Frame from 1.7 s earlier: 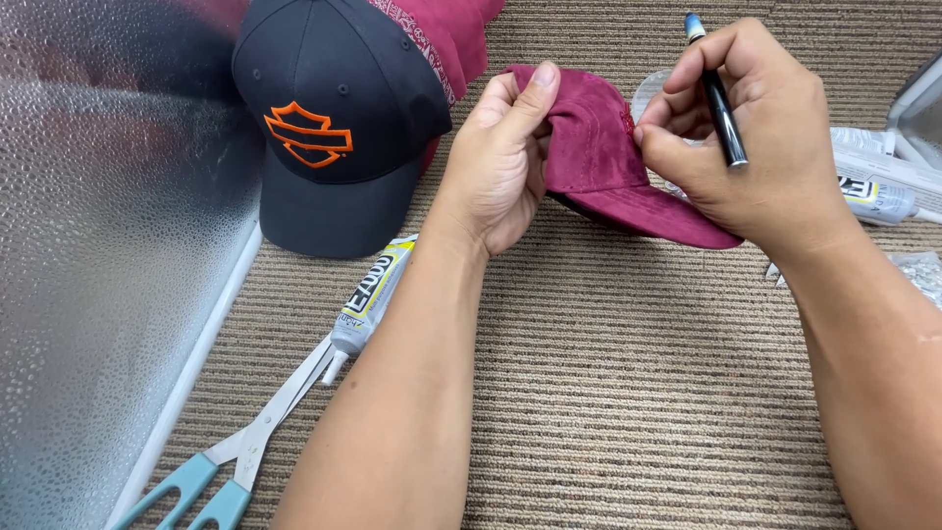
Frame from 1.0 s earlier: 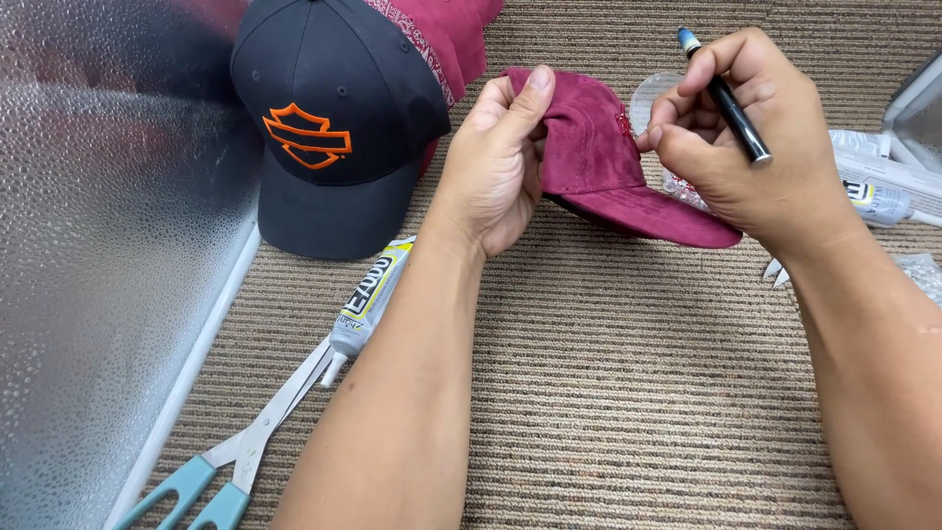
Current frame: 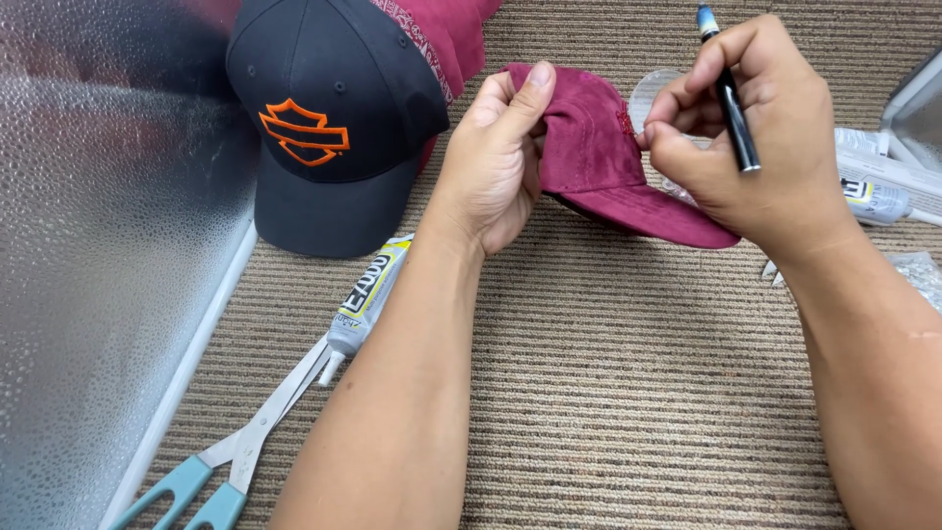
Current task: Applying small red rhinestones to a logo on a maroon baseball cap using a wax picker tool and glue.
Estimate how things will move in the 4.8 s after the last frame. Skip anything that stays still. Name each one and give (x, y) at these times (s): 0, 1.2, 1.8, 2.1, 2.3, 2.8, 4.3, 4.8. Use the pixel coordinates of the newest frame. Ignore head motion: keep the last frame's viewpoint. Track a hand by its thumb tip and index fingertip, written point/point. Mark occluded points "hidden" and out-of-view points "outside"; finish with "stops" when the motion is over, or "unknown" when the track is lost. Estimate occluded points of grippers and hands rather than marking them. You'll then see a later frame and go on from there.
maroon Hard Rock baseball cap: (603, 159) (568, 176) (564, 182) stops
black wax picker pen with blue tip: (729, 91) (834, 73) (816, 87) (790, 95) (801, 100) (789, 106) (775, 111) (760, 121)
left hand: (535, 73)/(553, 81) (497, 101)/(514, 81) (484, 102)/(482, 83) (561, 166)/(492, 77) (558, 198)/(500, 76) (552, 184)/(504, 82) (405, 65)/(468, 94) (439, 70)/(414, 21)
right hand: (661, 130)/(701, 82) (732, 94)/(806, 52) (770, 98)/(795, 61) (730, 98)/(775, 71) (723, 105)/(777, 86) (719, 111)/(767, 94) (716, 117)/(759, 97) (704, 137)/(746, 111)

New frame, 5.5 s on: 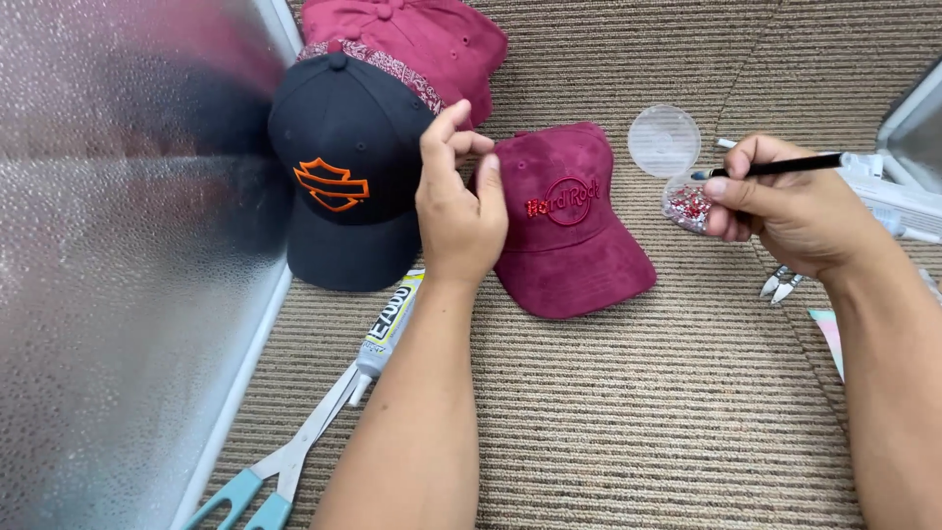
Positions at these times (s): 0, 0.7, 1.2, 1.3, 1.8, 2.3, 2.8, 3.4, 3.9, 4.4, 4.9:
maroon Hard Rock baseball cap: (567, 219) (567, 219) (567, 219) (567, 219) (567, 219) (537, 256) (559, 256) (565, 247) (572, 250) (575, 243) (600, 241)
black wax picker pen with blue tip: (771, 166) (813, 163) (857, 139) (873, 138) (875, 139) (830, 150) (816, 141) (774, 136) (734, 160) (779, 177) (843, 185)
left hand: (487, 166)/(461, 110) (449, 163)/(441, 138) (446, 164)/(429, 114) (471, 163)/(457, 113) (475, 151)/(473, 136) (428, 146)/(470, 129) (424, 146)/(475, 154) (421, 147)/(476, 142) (444, 150)/(501, 135) (483, 169)/(486, 161) (498, 187)/(498, 165)
right hand: (718, 187)/(738, 182) (737, 174)/(764, 158) (769, 133)/(810, 130) (776, 135)/(824, 128) (778, 133)/(820, 129) (752, 143)/(797, 133) (757, 128)/(799, 116) (725, 113)/(773, 110) (674, 148)/(691, 144) (680, 142)/(697, 142) (709, 128)/(709, 136)

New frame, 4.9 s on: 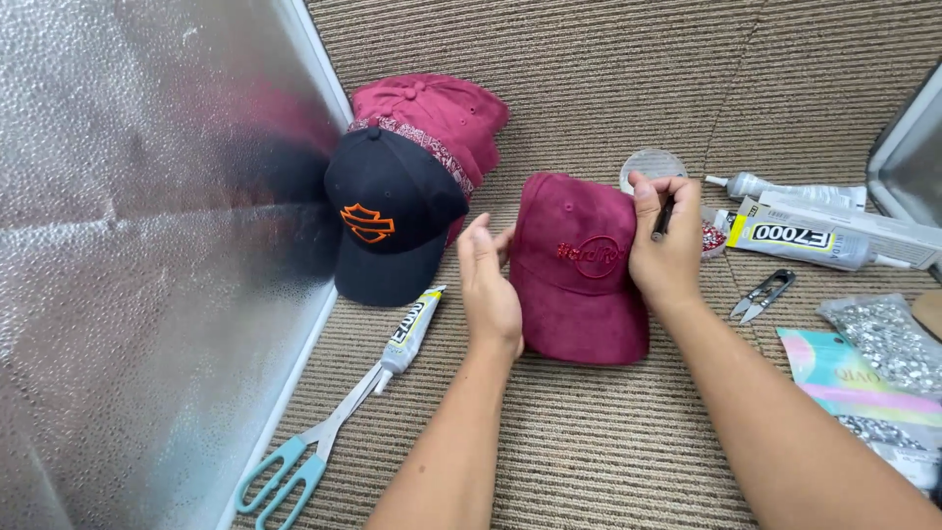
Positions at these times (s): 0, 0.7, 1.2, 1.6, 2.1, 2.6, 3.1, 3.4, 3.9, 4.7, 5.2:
maroon Hard Rock baseball cap: (580, 268) (553, 259) (555, 251) (558, 252) (543, 238) (514, 242) (538, 252) (540, 259) (535, 261) (533, 261) (555, 249)
black wax picker pen with blue tip: (664, 215) (694, 209) (670, 223) (677, 217) (676, 213) (654, 299) (636, 305) stops
left hand: (477, 228)/(486, 212) (433, 216)/(511, 211) (430, 241)/(518, 205) (446, 229)/(515, 218) (431, 226)/(505, 203) (410, 237)/(484, 202) (422, 235)/(512, 205) (429, 235)/(522, 208) (428, 238)/(516, 209) (426, 237)/(516, 211) (444, 227)/(514, 209)
right hand: (641, 177)/(648, 182) (678, 173)/(681, 180) (633, 211)/(650, 204) (636, 211)/(658, 198) (660, 198)/(666, 189) (660, 327)/(642, 310) (645, 201)/(636, 184) (596, 249)/(581, 209) (581, 258)/(568, 223) (568, 272)/(544, 240) (679, 181)/(692, 171)

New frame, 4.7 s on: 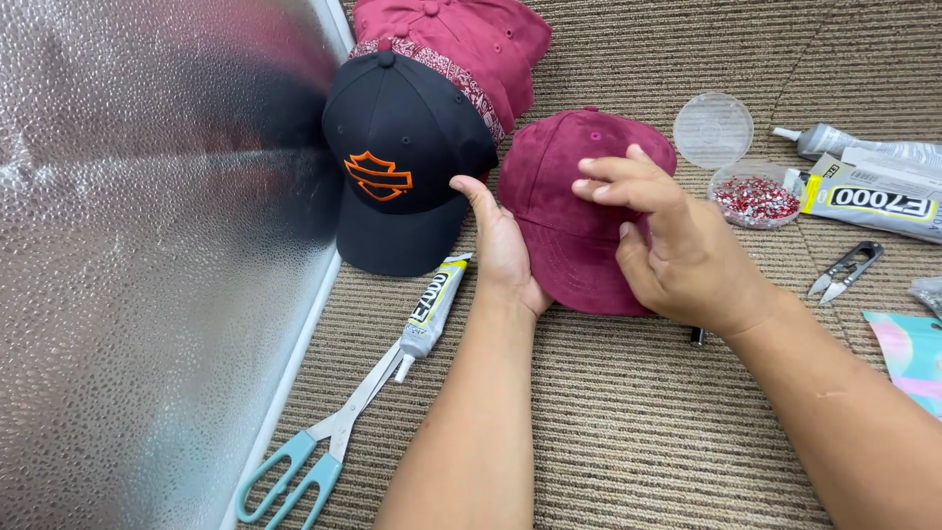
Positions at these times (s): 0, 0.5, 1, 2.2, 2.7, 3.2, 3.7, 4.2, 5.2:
maroon Hard Rock baseball cap: (577, 213) (602, 199) (616, 193) (620, 243) stops
small E7000 glue tube: (431, 308) (431, 308) (431, 308) (431, 308) (431, 308) (431, 308) (431, 308) (431, 308) (813, 104)
left hand: (449, 181)/(558, 152) (471, 168)/(554, 150) (482, 152)/(545, 151) (469, 171)/(500, 185) (510, 167)/(517, 158) (485, 170)/(510, 205) (522, 173)/(523, 158) (477, 174)/(507, 167) (544, 111)/(558, 73)
right hand: (631, 229)/(615, 189) (769, 119)/(788, 107) (786, 94)/(683, 119) (887, 95)/(885, 89) (768, 151)/(788, 122) (814, 106)/(813, 104) (838, 108)/(815, 115) (399, 313)/(390, 307) (790, 119)/(781, 109)

